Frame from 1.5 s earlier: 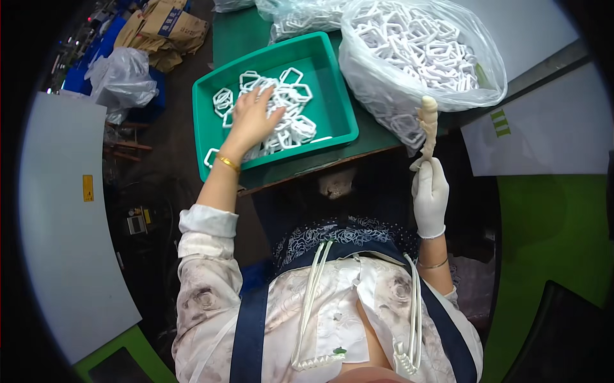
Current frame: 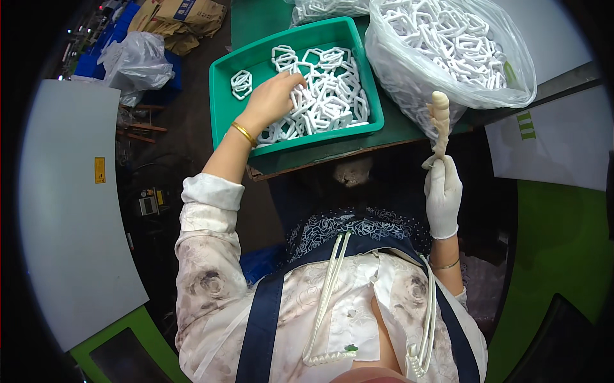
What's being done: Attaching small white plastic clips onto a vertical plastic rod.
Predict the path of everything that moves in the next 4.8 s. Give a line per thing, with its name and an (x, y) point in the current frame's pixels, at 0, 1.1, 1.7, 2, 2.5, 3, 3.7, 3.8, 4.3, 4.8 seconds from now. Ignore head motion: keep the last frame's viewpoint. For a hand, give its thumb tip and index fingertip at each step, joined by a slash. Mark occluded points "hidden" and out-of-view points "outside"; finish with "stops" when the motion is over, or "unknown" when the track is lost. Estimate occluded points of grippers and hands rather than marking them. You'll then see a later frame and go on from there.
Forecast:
tape-wrapped rod tool: (440, 128) (440, 128) (428, 124) (428, 123) (451, 123) (409, 124) (417, 131) (429, 132) (389, 144) (399, 138)
bunch of white hexagonal clips: (298, 88) (402, 158) (387, 145) (386, 147) (393, 147) (394, 154) (385, 148) (386, 145) (378, 137) (377, 135)
left hand: (294, 96)/(300, 87) (402, 150)/(408, 140) (396, 135)/(407, 132) (399, 136)/(421, 138) (400, 137)/(419, 128) (407, 148)/(423, 127) (398, 144)/(409, 116) (395, 143)/(408, 116) (387, 139)/(401, 107) (386, 131)/(402, 102)
right hand: (438, 160)/(426, 165) (396, 167)/(407, 148) (388, 172)/(403, 149) (399, 165)/(403, 153) (421, 154)/(421, 151) (394, 167)/(400, 158) (420, 168)/(411, 172) (430, 165)/(420, 169) (403, 185)/(395, 187) (413, 175)/(407, 179)

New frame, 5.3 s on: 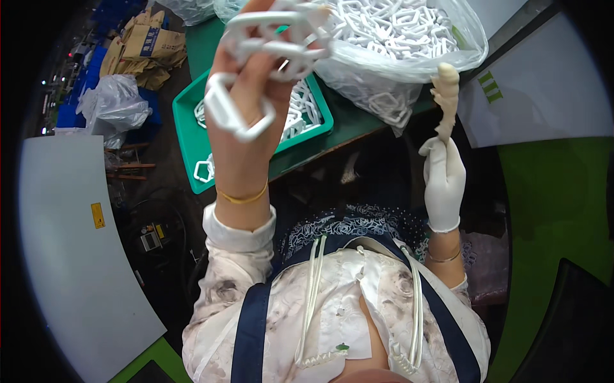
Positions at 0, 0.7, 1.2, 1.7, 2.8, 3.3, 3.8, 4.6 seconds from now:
tape-wrapped rod tool: (447, 105) (475, 96) (457, 113) (422, 108) (338, 118) (399, 108) (365, 116) (424, 103)
bunch of white hexagonal clips: (269, 62) outside hidden hidden hidden hidden hidden hidden
bunch of white hexagonal clips: hidden hidden hidden (272, 94) (315, 117) (363, 142) (351, 138) (356, 146)
left hand: (266, 42)/(267, 2) (357, 5)/outside (271, 94)/(269, 72) (271, 97)/(268, 89) (307, 115)/(323, 101) (362, 143)/(367, 126) (349, 134)/(355, 108) (362, 134)/(379, 118)
right hand: (437, 140)/(422, 150) (462, 130)/(444, 138) (448, 146)/(434, 155) (417, 143)/(408, 154) (360, 155)/(355, 158) (361, 156)/(369, 137) (369, 156)/(369, 144) (387, 142)/(394, 135)

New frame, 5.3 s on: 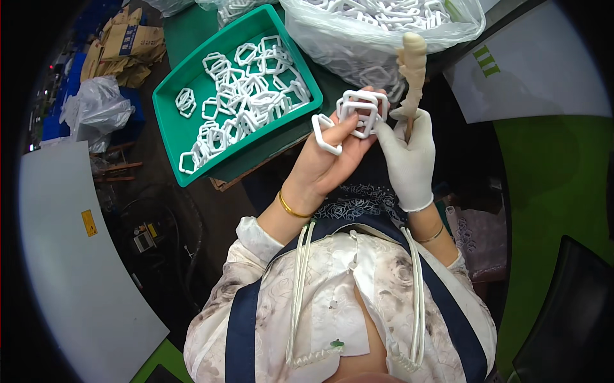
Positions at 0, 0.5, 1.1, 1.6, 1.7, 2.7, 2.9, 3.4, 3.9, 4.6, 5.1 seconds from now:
tape-wrapped rod tool: (413, 81) (351, 112) (375, 98) (449, 88) (446, 90) (425, 91) (420, 89) (417, 91) (399, 93) (348, 92) (377, 83)
bunch of white hexagonal clips: (351, 118) (339, 119) (328, 114) outside hidden hidden hidden hidden hidden hidden hidden
bunch of white hexagonal clips: hidden hidden hidden hidden hidden (270, 63) (266, 61) (241, 46) (262, 52) (303, 93) (354, 121)
left hand: (358, 116)/(369, 90) (340, 116)/(352, 87) (332, 115)/(343, 83) outside outside (263, 65)/(261, 53) (260, 66)/(262, 53) (239, 46)/(239, 35) (251, 55)/(252, 45) (307, 88)/(309, 74) (353, 119)/(348, 90)
right hand: (381, 121)/(392, 115) (382, 138)/(378, 149) (397, 131)/(390, 136) (443, 123)/(426, 129) (442, 124)/(424, 130) (424, 124)/(411, 135) (420, 123)/(408, 133) (419, 125)/(407, 135) (402, 129)/(391, 138) (355, 131)/(352, 132) (358, 137)/(366, 118)

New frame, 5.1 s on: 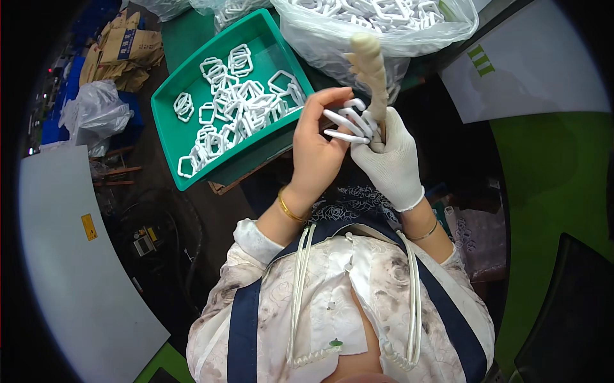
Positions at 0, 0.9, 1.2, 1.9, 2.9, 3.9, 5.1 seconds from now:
tape-wrapped rod tool: (374, 85) (361, 113) (389, 92) (326, 130) (351, 88) (401, 87) (327, 133)
bunch of white hexagonal clips: (351, 123) (329, 106) (333, 113) (337, 111) (333, 127) (338, 116) (338, 111)
left hand: (351, 121)/(346, 92) (337, 89)/(347, 82) (346, 98)/(363, 97) (352, 104)/(369, 102) (350, 111)/(369, 92) (342, 110)/(362, 96) (334, 119)/(349, 93)
right hand: (355, 138)/(363, 119) (383, 148)/(377, 149) (383, 133)/(382, 132) (363, 154)/(366, 161) (347, 137)/(354, 130) (373, 132)/(379, 125) (366, 163)/(365, 166)

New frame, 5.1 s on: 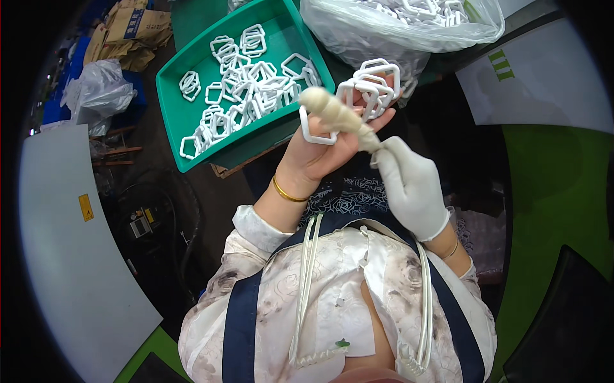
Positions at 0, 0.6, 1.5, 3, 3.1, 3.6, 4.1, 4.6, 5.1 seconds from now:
tape-wrapped rod tool: (342, 120) (325, 142) (436, 90) (459, 100) (456, 96) (448, 91) (425, 88) (417, 89) (421, 91)
bunch of white hexagonal clips: (357, 98) (354, 89) (278, 51) outside hidden hidden hidden hidden hidden
bunch of white hexagonal clips: hidden hidden hidden hidden hidden hidden hidden (260, 62) (254, 73)
left hand: (353, 106)/(370, 80) (357, 100)/(374, 72) (279, 35)/(303, 9) outside outside outside (276, 73)/(274, 58) (257, 65)/(264, 57) (254, 77)/(256, 72)
right hand: (381, 154)/(380, 158) (365, 165)/(372, 170) (438, 135)/(422, 146) (458, 133)/(440, 145) (455, 131)/(438, 143) (448, 128)/(430, 142) (431, 123)/(418, 141) (422, 123)/(411, 143) (425, 126)/(413, 144)

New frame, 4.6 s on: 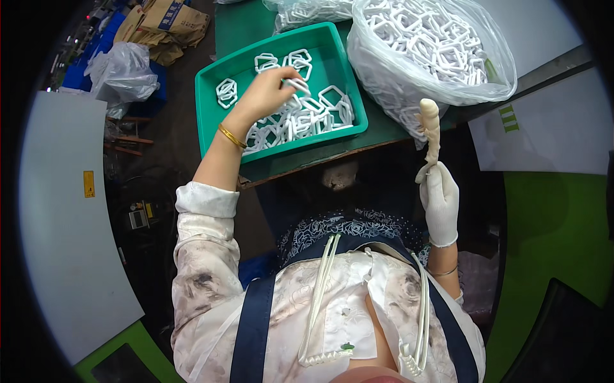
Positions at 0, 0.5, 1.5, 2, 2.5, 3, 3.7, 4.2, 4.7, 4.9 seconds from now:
tape-wrapped rod tool: (432, 135) (435, 137) (425, 135) (406, 130) (431, 126) (410, 121) (414, 122) (453, 125) (422, 130) (374, 150)
bunch of white hexagonal clips: (296, 87) (288, 97) (294, 115) (311, 104) (384, 154) (375, 143) (380, 147) (377, 145) (372, 139) (366, 134)
left hand: (292, 90)/(299, 83) (287, 101)/(289, 96) (291, 117)/(294, 107) (306, 110)/(318, 90) (385, 159)/(394, 140) (377, 138)/(388, 127) (383, 131)/(407, 128) (385, 134)/(408, 122) (375, 132)/(399, 113) (367, 122)/(396, 104)
right hand: (433, 166)/(420, 182) (435, 168)/(422, 183) (428, 167)/(415, 181) (401, 169)/(399, 165) (382, 159)/(392, 144) (377, 164)/(396, 147) (384, 166)/(387, 152) (408, 162)/(417, 156) (408, 171)/(402, 168) (385, 189)/(379, 193)

